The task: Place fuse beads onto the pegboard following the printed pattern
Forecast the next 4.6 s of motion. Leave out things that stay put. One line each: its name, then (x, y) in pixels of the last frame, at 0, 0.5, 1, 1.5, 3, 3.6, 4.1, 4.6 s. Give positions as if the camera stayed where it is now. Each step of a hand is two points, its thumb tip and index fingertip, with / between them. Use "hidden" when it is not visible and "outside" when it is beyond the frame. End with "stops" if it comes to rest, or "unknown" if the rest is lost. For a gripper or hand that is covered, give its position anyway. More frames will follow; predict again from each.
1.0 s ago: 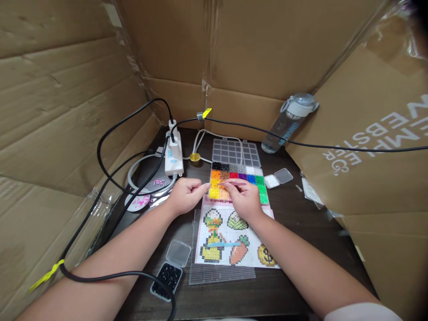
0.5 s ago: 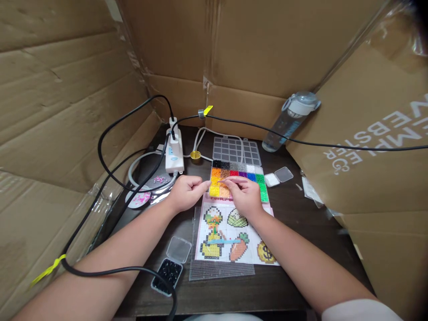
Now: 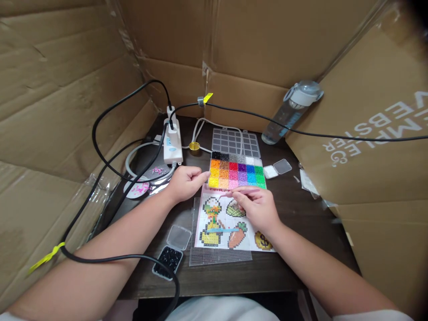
pink tweezers: (238, 191) (237, 197) (236, 198) (242, 183) (231, 171) (238, 198) stops
right hand: (234, 190)/(229, 193) (231, 197)/(226, 201) (231, 198)/(227, 201) (237, 182)/(234, 183) (224, 172)/(222, 172) (233, 196)/(230, 199) stops

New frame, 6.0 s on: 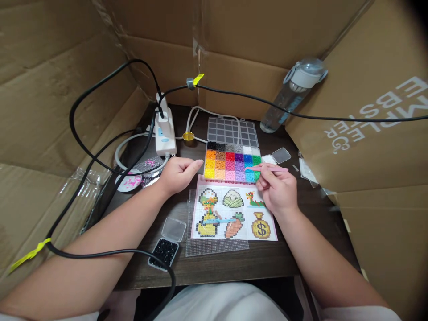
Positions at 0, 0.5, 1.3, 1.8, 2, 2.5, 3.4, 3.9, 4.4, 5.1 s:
pink tweezers: (266, 169) (242, 158) (227, 161) (227, 160) (227, 161) (255, 147) (249, 183) (237, 189) stops
right hand: (262, 165)/(258, 169) (231, 158)/(229, 159) (218, 161)/(216, 161) (218, 161)/(217, 161) (219, 161)/(217, 161) (247, 145)/(241, 148) (245, 182)/(242, 184) (228, 190)/(227, 192) stops

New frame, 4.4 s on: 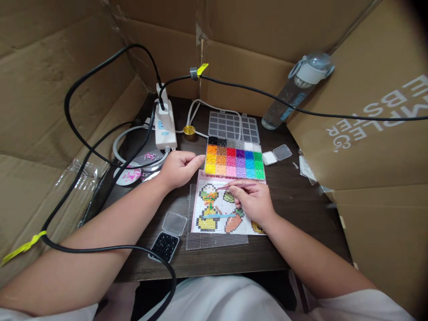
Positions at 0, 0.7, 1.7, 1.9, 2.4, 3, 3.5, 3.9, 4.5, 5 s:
left hand: (204, 157)/(184, 169) (204, 158)/(185, 169) (204, 158)/(185, 169) (204, 158)/(185, 169) (207, 171)/(187, 174) (215, 189)/(197, 187) (214, 189)/(197, 188) (214, 189)/(196, 187) (209, 181)/(193, 185) (210, 180)/(193, 184)

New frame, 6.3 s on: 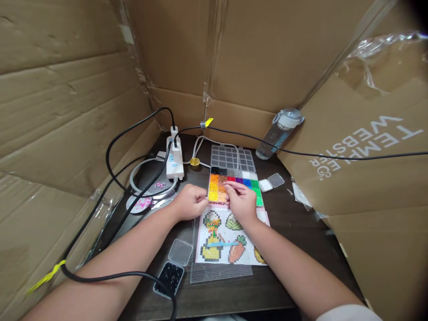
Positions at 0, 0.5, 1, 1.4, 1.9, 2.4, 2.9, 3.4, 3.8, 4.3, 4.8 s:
pink tweezers: (233, 185) (231, 186) (231, 185) (231, 185) (231, 186) (232, 186) (238, 183) (244, 213) (241, 215) stops
right hand: (225, 184)/(223, 183) (224, 184)/(223, 184) (224, 184)/(223, 184) (224, 184)/(223, 184) (223, 184)/(223, 185) (225, 184)/(224, 185) (232, 182)/(229, 183) (239, 212)/(236, 212) (234, 214)/(231, 215) stops

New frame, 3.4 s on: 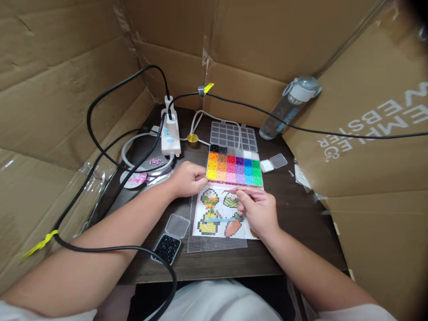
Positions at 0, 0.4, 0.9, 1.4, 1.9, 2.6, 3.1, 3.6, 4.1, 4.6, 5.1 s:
pink tweezers: (243, 192) (239, 193) (238, 194) (238, 194) (239, 194) (269, 177) (277, 170) (276, 168) (274, 172) (272, 174) (274, 177)
right hand: (237, 190)/(234, 191) (232, 192)/(229, 193) (232, 192)/(229, 194) (231, 192)/(228, 194) (232, 193)/(228, 193) (263, 175)/(259, 176) (280, 167)/(277, 167) (278, 170)/(277, 166) (276, 170)/(277, 171) (272, 174)/(272, 171) (265, 176)/(263, 177)

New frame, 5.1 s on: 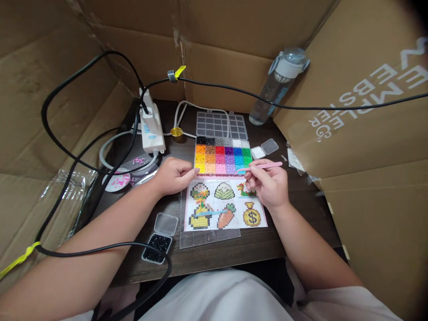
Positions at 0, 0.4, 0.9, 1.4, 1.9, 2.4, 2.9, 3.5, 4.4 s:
pink tweezers: (261, 166) (260, 165) (276, 158) (258, 171) (261, 162) (244, 180) (236, 193) stops
right hand: (251, 165)/(250, 166) (251, 164)/(249, 165) (269, 156)/(271, 154) (251, 171)/(246, 170) (259, 160)/(254, 161) (238, 182)/(234, 182) (230, 201)/(225, 199) stops

